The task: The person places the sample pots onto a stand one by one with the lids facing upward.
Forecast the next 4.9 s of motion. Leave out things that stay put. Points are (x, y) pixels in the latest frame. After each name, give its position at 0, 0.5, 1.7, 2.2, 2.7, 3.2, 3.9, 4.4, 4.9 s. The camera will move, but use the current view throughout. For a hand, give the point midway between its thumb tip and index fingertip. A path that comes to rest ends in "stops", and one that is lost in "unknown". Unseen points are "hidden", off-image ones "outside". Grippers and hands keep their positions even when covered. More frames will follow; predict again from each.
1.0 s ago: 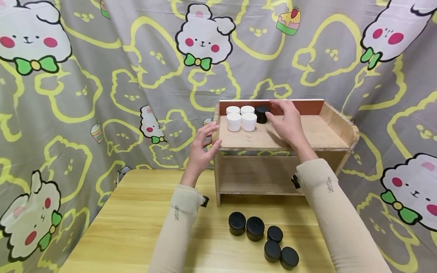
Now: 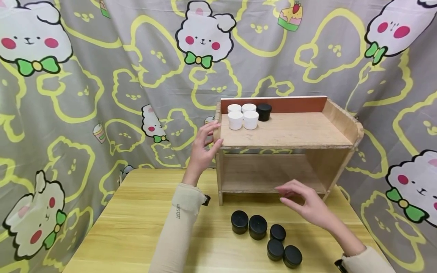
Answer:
black sample pot: (278, 233) (278, 233) (275, 229) (276, 223) (275, 219) (275, 214) (276, 209) (278, 201) (280, 191)
right hand: (280, 197) (280, 220) (277, 229) (277, 221) (278, 216) (278, 213) (279, 207) (281, 200) (283, 190)

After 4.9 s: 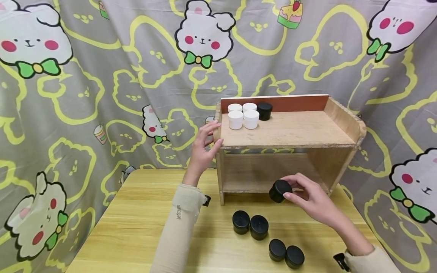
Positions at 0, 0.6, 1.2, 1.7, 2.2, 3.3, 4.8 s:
black sample pot: (281, 191) (286, 171) (291, 140) (286, 126) (277, 117) (268, 114) (267, 118)
right hand: (284, 190) (291, 170) (296, 137) (289, 120) (280, 111) (270, 108) (270, 112)

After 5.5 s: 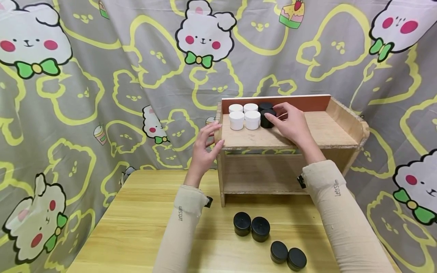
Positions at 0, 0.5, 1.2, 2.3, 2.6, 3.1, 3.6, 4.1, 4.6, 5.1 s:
black sample pot: (296, 259) (296, 259) (296, 259) (296, 259) (296, 259) (296, 259) (296, 258) (299, 247) (300, 237) (298, 227)
right hand: (271, 111) (278, 106) (285, 156) (299, 242) (301, 253) (297, 258) (295, 257) (297, 246) (297, 237) (295, 225)

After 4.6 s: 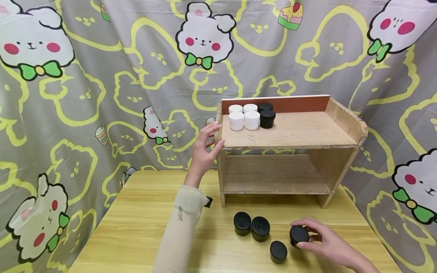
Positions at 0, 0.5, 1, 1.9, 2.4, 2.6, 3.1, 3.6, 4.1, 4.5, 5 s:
black sample pot: (299, 237) (297, 226) (295, 217) (295, 191) (297, 169) (299, 161) (301, 143) (299, 125) (293, 110) (290, 104) (286, 104)
right hand: (296, 236) (294, 225) (292, 217) (293, 190) (297, 167) (299, 160) (303, 139) (298, 119) (293, 103) (291, 97) (287, 95)

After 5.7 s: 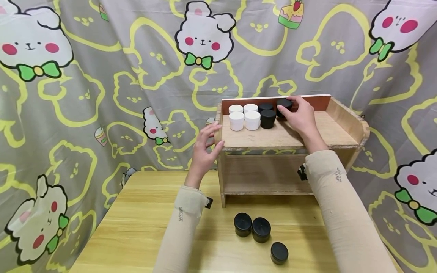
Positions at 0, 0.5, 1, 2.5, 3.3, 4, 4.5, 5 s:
right hand: (285, 100) (283, 102) (283, 104) (282, 104) (281, 104) (284, 101) (287, 102) (289, 125)

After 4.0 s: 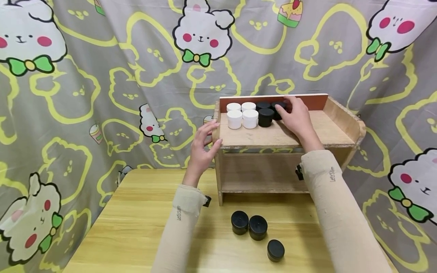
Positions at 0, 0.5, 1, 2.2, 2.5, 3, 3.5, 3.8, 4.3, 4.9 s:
black sample pot: (276, 250) (276, 250) (276, 250) (276, 250) (276, 250) (276, 250) (277, 251) (276, 250) (278, 238) (280, 221)
right hand: (282, 100) (286, 101) (288, 124) (289, 211) (284, 230) (280, 246) (276, 252) (275, 250) (276, 238) (278, 220)

